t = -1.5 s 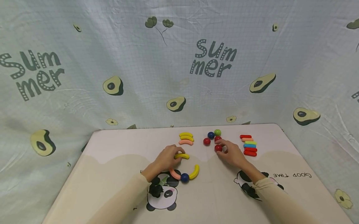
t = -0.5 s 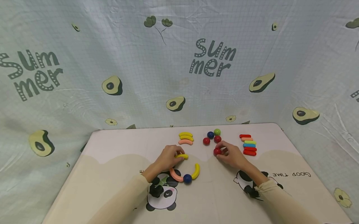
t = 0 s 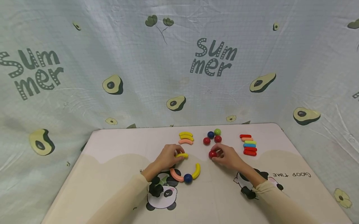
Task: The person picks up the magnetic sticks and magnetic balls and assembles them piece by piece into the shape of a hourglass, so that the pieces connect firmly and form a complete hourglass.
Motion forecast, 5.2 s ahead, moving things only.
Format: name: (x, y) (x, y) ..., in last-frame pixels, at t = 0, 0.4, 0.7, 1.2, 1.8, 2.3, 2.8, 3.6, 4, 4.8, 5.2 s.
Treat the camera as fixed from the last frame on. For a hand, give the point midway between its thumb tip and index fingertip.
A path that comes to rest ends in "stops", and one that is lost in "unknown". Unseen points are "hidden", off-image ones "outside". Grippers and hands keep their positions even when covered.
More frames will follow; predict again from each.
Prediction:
red magnetic ball: (213, 154) (206, 155) (200, 155) (194, 156) (190, 156) stops
right hand: (210, 155) (203, 155) (198, 156) (191, 156) (188, 156) (187, 156) (188, 156) (194, 163) stops

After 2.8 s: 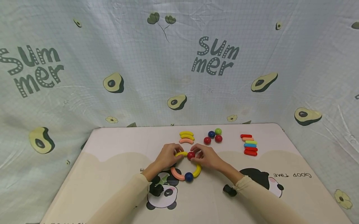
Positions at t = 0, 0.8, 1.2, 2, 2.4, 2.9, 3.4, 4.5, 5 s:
curved yellow magnetic stick: (181, 154) (181, 153) (182, 154) (182, 154) (183, 154) (182, 154) (182, 153) (180, 168) (180, 167)
curved yellow magnetic stick: (199, 169) (198, 170) (198, 169) (199, 169) (199, 169) (199, 168) (197, 168) (204, 162) (204, 162)
curved pink magnetic stick: (177, 175) (176, 175) (177, 175) (177, 175) (177, 176) (177, 175) (177, 176) (195, 182) (195, 182)
blue magnetic ball: (189, 177) (189, 177) (189, 177) (188, 177) (188, 178) (189, 177) (189, 177) (204, 174) (205, 174)
left hand: (181, 154) (181, 154) (186, 154) (189, 155) (189, 155) (189, 155) (188, 154) (187, 158) (187, 157)
right hand: (189, 156) (194, 162) (194, 164) (195, 164) (195, 164) (197, 162) (195, 162) (199, 157) (198, 159)

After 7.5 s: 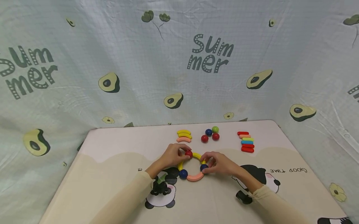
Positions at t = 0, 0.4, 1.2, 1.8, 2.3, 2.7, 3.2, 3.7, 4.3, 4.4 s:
curved yellow magnetic stick: (181, 165) (182, 165) (188, 166) stops
curved yellow magnetic stick: (200, 157) (196, 152) (192, 148) stops
curved pink magnetic stick: (196, 178) (202, 173) (207, 160) stops
blue magnetic ball: (204, 168) (205, 161) (202, 150) stops
blue magnetic ball: (183, 174) (189, 175) (201, 168) stops
right hand: (199, 166) (201, 161) (201, 149) (210, 149) (233, 150) (245, 150) (244, 151) (240, 153) stops

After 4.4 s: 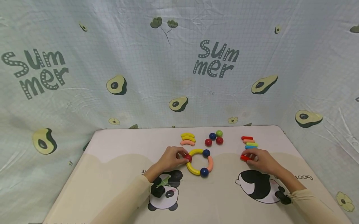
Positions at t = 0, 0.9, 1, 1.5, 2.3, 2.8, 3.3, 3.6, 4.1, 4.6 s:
short red magnetic stick: (246, 159) (224, 154) (222, 154) (210, 158) (204, 164) (202, 167) stops
right hand: (241, 159) (222, 154) (219, 153) (208, 158) (202, 164) (200, 167) (199, 167) (204, 164) (226, 154) (242, 148)

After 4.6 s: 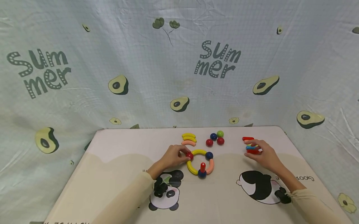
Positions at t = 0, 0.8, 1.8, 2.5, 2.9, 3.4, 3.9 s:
short red magnetic stick: (254, 152) (253, 152) (252, 155) (240, 148) (232, 145) (219, 147) (214, 150)
right hand: (243, 149) (250, 152) (248, 157) (236, 151) (227, 148) (217, 147) (212, 151)

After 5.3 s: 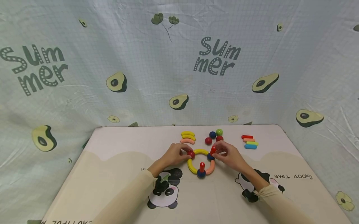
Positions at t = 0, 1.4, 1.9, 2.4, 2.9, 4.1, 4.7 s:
red magnetic ball: (192, 155) (194, 166) (194, 166) (193, 169) (199, 173) (203, 173) (205, 173)
curved yellow magnetic stick: (191, 167) (204, 175) (204, 175) (205, 174) (210, 170) (212, 167) (213, 166)
curved yellow magnetic stick: (201, 151) (197, 155) (198, 154) (193, 156) (191, 166) (192, 168) (193, 169)
curved pink magnetic stick: (211, 169) (214, 158) (214, 157) (209, 155) (203, 152) stops
blue magnetic ball: (210, 157) (206, 152) (206, 152) (200, 151) (192, 153) (191, 156) (191, 157)
blue magnetic ball: (201, 174) (216, 171) (216, 171) (214, 165) (212, 158) (210, 155) (210, 155)
short red magnetic stick: (202, 167) (217, 165) (217, 165) (216, 160) (212, 152) (211, 149) (211, 148)
short red magnetic stick: (213, 151) (207, 146) (207, 146) (200, 144) (195, 150) (191, 151) (191, 152)
left hand: (190, 154) (191, 159) (197, 153) (192, 155) (188, 160) (190, 156) (189, 157)
right hand: (210, 152) (211, 154) (214, 169) (212, 165) (211, 157) (209, 154) (212, 152)

